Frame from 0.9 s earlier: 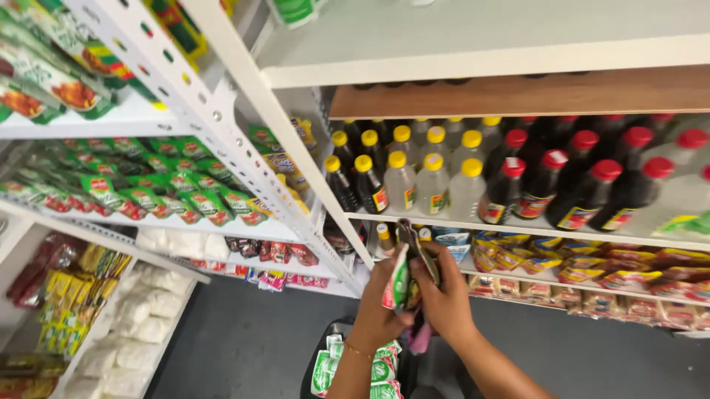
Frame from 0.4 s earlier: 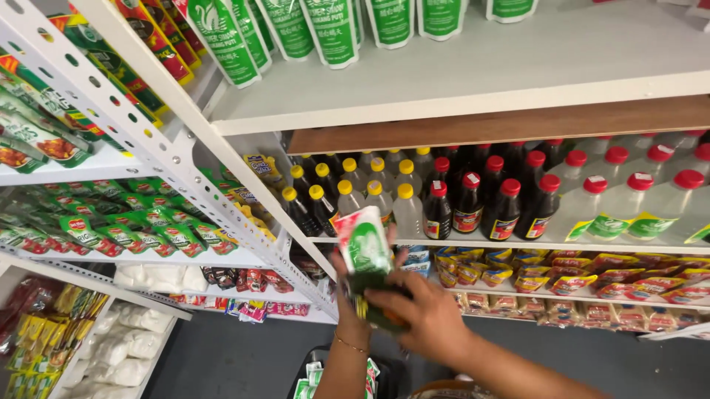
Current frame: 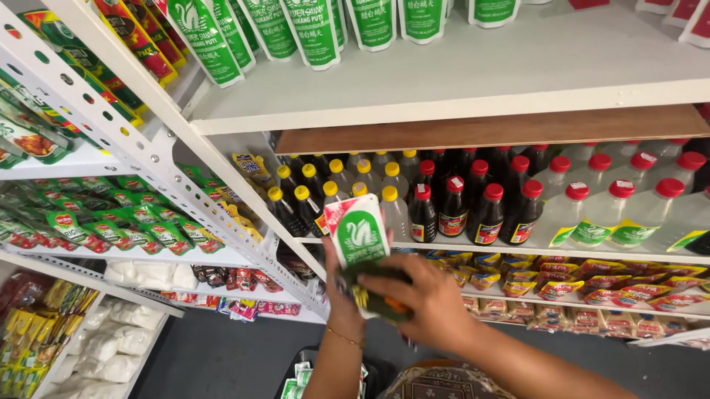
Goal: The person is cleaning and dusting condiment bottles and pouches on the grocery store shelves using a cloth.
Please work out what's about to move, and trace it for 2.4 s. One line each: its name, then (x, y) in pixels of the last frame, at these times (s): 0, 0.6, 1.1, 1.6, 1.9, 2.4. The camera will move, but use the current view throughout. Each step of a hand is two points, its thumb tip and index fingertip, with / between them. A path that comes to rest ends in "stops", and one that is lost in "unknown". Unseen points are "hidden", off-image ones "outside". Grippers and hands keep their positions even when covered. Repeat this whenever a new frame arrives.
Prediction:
green and white vinegar pouch: (361, 246) (371, 236) (370, 234) (370, 226) (354, 238) (339, 234)
dark patterned cloth: (376, 290) (387, 305) (391, 258) (428, 288) (420, 307) (388, 288)
left hand: (324, 241)/(363, 215) (325, 227)/(373, 194) (350, 231)/(378, 202) (357, 235)/(357, 212) (322, 238)/(345, 202) (299, 259)/(324, 201)
right hand: (394, 307)/(365, 272) (407, 317)/(375, 289) (384, 284)/(378, 235) (408, 250)/(404, 222) (395, 277)/(396, 265) (392, 302)/(379, 271)

